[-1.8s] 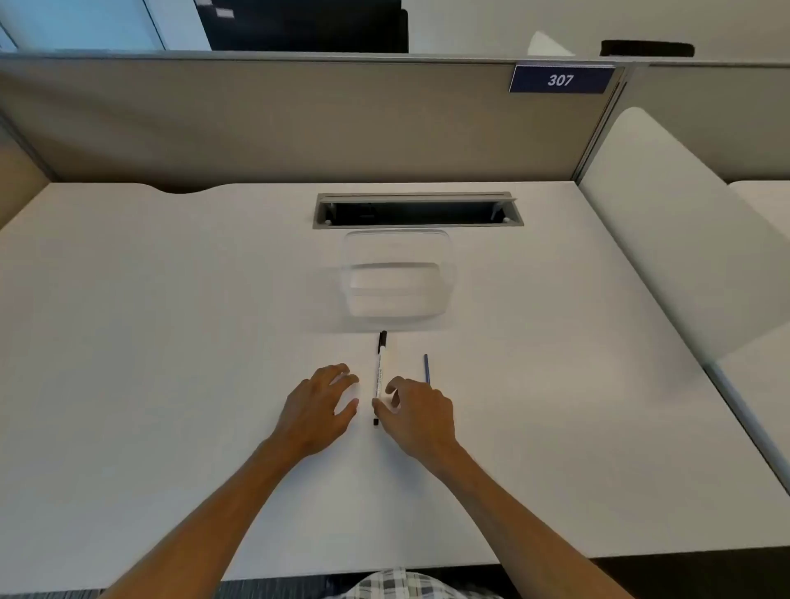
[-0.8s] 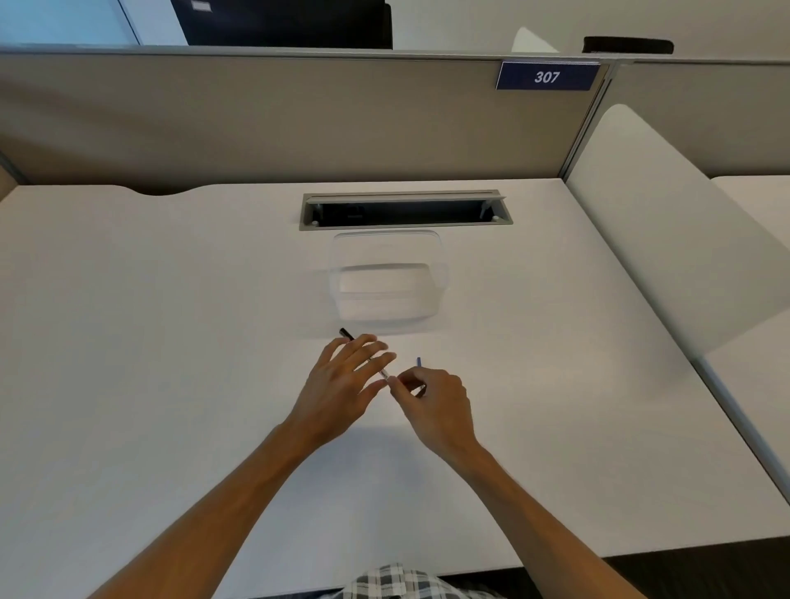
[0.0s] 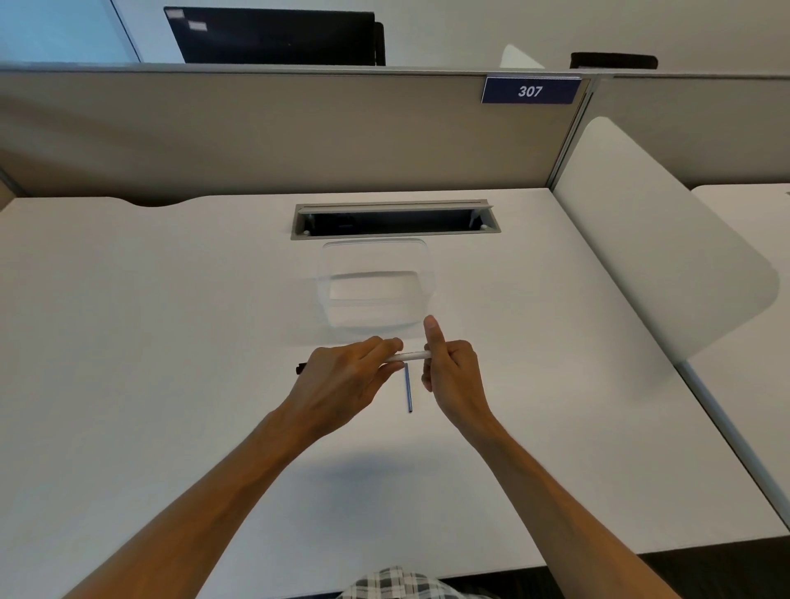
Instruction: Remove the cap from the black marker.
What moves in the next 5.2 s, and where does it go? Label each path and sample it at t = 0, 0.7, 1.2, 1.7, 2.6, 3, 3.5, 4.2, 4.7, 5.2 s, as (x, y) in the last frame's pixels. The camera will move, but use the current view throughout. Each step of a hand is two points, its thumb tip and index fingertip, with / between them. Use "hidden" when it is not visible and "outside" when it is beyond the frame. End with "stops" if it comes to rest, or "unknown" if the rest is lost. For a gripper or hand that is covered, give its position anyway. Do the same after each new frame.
white marker with black top: (388, 359) (396, 353) (383, 343) (398, 339) (380, 331) (371, 337) (378, 329) (376, 323) stops
left hand: (399, 369)/(398, 349) (397, 353)/(395, 369) (397, 350)/(390, 343) (395, 337)/(393, 357) (386, 334)/(385, 325) (389, 347)/(385, 332) (381, 337)/(381, 328) (374, 331)/(371, 328) (375, 328)/(366, 325) (375, 326)/(365, 323)
right hand: (427, 320)/(428, 374) (418, 316)/(437, 365) (426, 311)/(445, 364) (427, 304)/(432, 348) (422, 318)/(421, 331) (422, 320)/(416, 349) (417, 329)/(415, 331) (417, 315)/(415, 324) stops

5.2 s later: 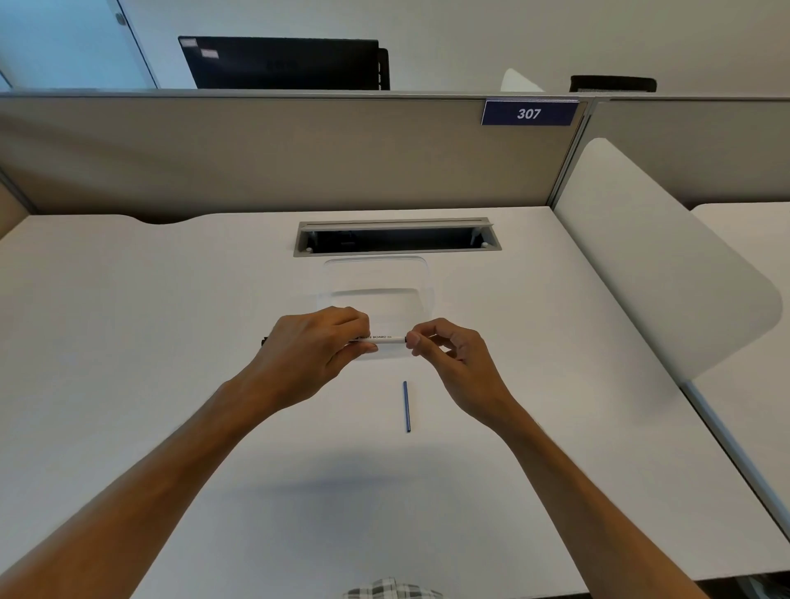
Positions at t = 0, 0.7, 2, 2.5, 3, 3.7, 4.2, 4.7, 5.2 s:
right hand: (411, 333)/(407, 341) (409, 337)/(406, 344) (412, 331)/(405, 350) (409, 336)/(409, 334) (407, 332)/(403, 356) (406, 344)/(402, 339) (407, 336)/(402, 361) (404, 343)/(404, 346) (406, 340)/(404, 349)

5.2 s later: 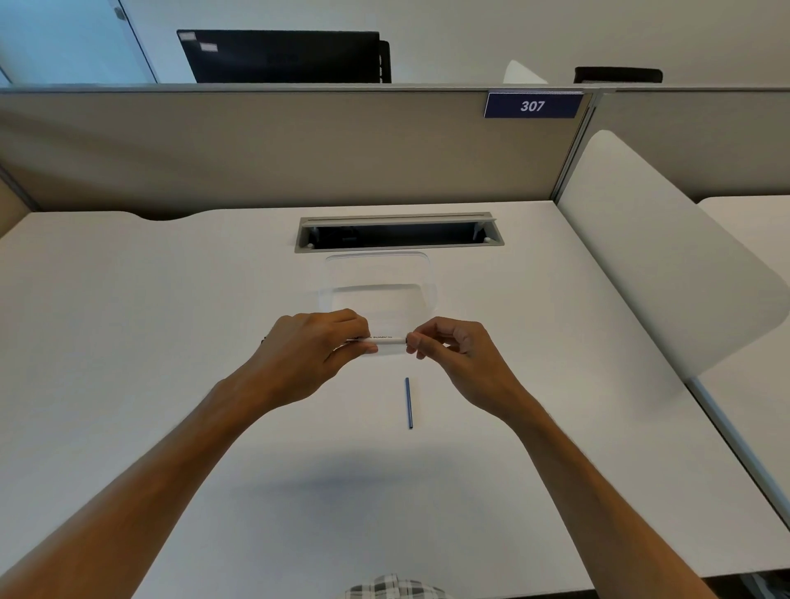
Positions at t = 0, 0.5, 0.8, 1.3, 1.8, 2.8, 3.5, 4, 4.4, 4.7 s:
white marker with black top: (369, 340) (375, 338) (383, 333) (389, 339) (375, 334) (359, 321) (366, 322) (367, 328) (358, 327) (351, 329)
left hand: (370, 344)/(365, 344) (376, 343)/(372, 340) (380, 344)/(399, 316) (377, 338)/(409, 316) (395, 336)/(416, 316) (374, 330)/(379, 315) (365, 331)/(361, 324) (363, 339)/(359, 330) (354, 336)/(349, 331) (347, 335)/(343, 332)
right hand: (408, 337)/(407, 346) (409, 312)/(417, 361) (417, 304)/(423, 354) (412, 305)/(424, 355) (409, 307)/(418, 355) (407, 310)/(408, 323) (414, 314)/(412, 327) (416, 320)/(413, 330) (418, 336)/(416, 327) (420, 348)/(421, 340)

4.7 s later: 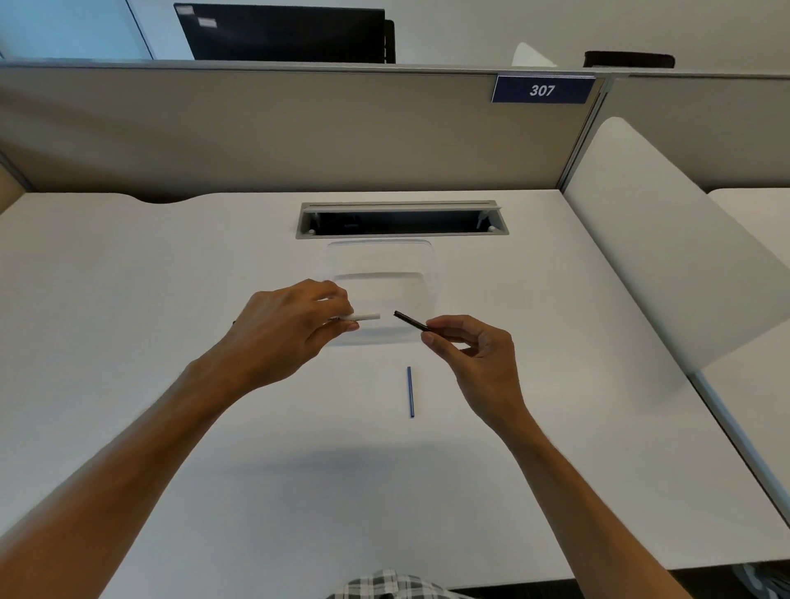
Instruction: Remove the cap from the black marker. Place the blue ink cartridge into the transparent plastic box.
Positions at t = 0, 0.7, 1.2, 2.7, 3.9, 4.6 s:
white marker with black top: (354, 317) (344, 331) (337, 338) (356, 369) (356, 359) (350, 365)
slim black end cap: (411, 321) (377, 382) (376, 390) stops
left hand: (351, 323)/(346, 321) (344, 336)/(342, 334) (335, 343)/(333, 343) (359, 368)/(367, 363) (289, 402)/(273, 370) (288, 403)/(271, 371)
right hand: (424, 338)/(425, 329) (381, 395)/(384, 391) (372, 409)/(379, 411) (368, 379)/(371, 374) (347, 380)/(349, 387) (346, 379)/(349, 382)

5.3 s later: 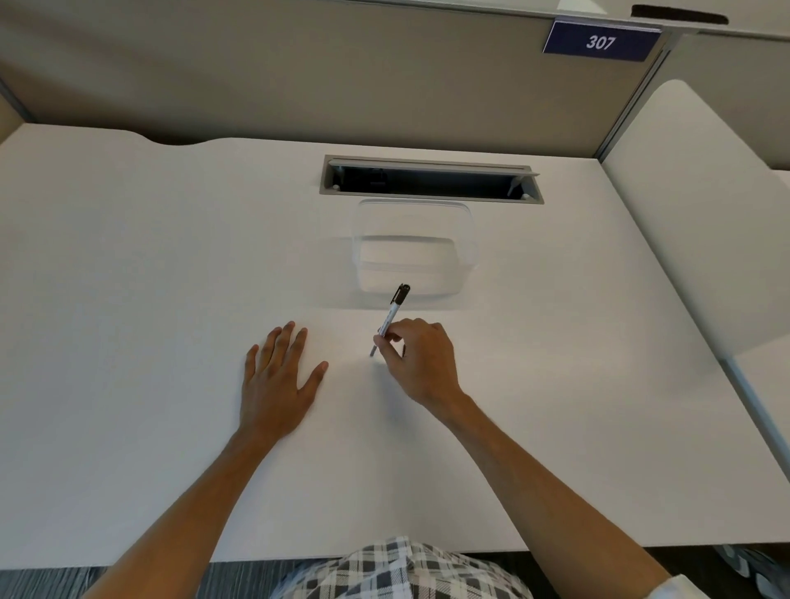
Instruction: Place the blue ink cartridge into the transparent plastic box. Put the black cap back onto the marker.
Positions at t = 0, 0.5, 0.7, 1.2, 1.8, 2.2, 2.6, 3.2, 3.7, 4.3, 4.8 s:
white marker with black top: (390, 315) (409, 273) (424, 255) (400, 273) (381, 322) (361, 325) (360, 322) (362, 309) (362, 310) (371, 330) (379, 337)
blue ink cartridge: (373, 351) (379, 336) (398, 341) (398, 341) (398, 341) (398, 341) (398, 337) (417, 249) (407, 274) stops
blue ink cartridge: (448, 366) (448, 366) (448, 366) (448, 366) (448, 366) (448, 366) (448, 366) (448, 366) (448, 366) (450, 359) (466, 347)
left hand: (319, 364)/(298, 331) (319, 364)/(298, 332) (320, 364)/(300, 331) (329, 347)/(316, 314) (366, 324)/(370, 310) (345, 329)/(344, 321) (344, 324)/(342, 320) (345, 315)/(344, 312) (344, 319)/(341, 316) (356, 340)/(349, 336) (362, 346)/(357, 338)
right hand: (378, 335)/(381, 341) (389, 306)/(391, 314) (402, 290)/(406, 305) (416, 314)/(424, 325) (404, 328)/(408, 332) (415, 336)/(408, 326) (412, 338)/(409, 335) (430, 250)/(428, 250) (435, 249)/(433, 245) (439, 356)/(450, 358) (462, 355)/(460, 360)

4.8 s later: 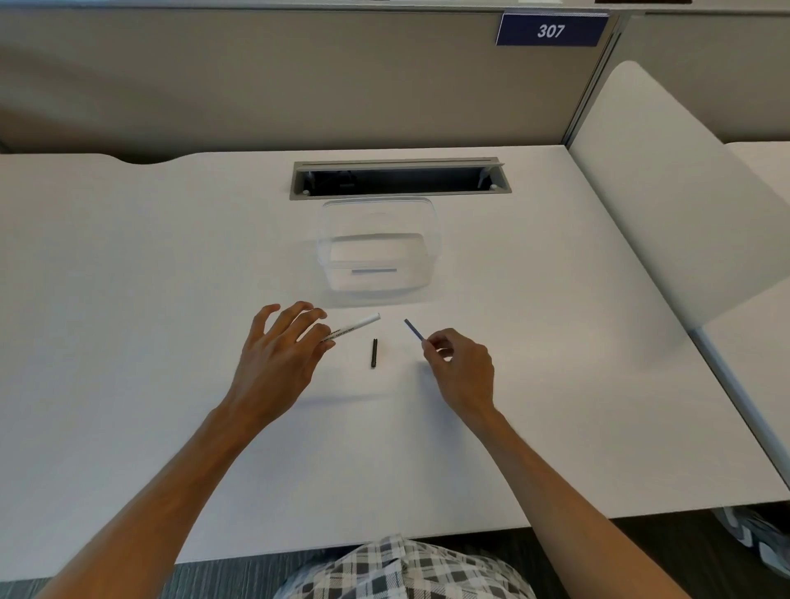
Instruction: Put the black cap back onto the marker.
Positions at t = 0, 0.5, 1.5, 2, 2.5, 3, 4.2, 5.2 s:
white marker with black top: (341, 332) (348, 337) (349, 339) (349, 335) (350, 326) (337, 311) (336, 323) (341, 320)
slim black end cap: (374, 353) (374, 353) (374, 353) (374, 353) (374, 353) (373, 353) (398, 310) (397, 308)
blue ink cartridge: (418, 333) (421, 335) (419, 335) (404, 322) hidden hidden hidden hidden
left hand: (323, 342)/(319, 335) (333, 344)/(327, 340) (332, 347)/(329, 339) (335, 344)/(331, 338) (338, 335)/(332, 331) (321, 321)/(320, 325) (321, 333)/(318, 329) (325, 329)/(321, 323)
right hand: (428, 345)/(426, 350) (433, 337)/(428, 332) (424, 332)/(418, 329) (418, 319)/(418, 306) (399, 309)/(397, 308) (374, 346)/(382, 342) (411, 317)/(407, 316) (413, 310)/(408, 308)

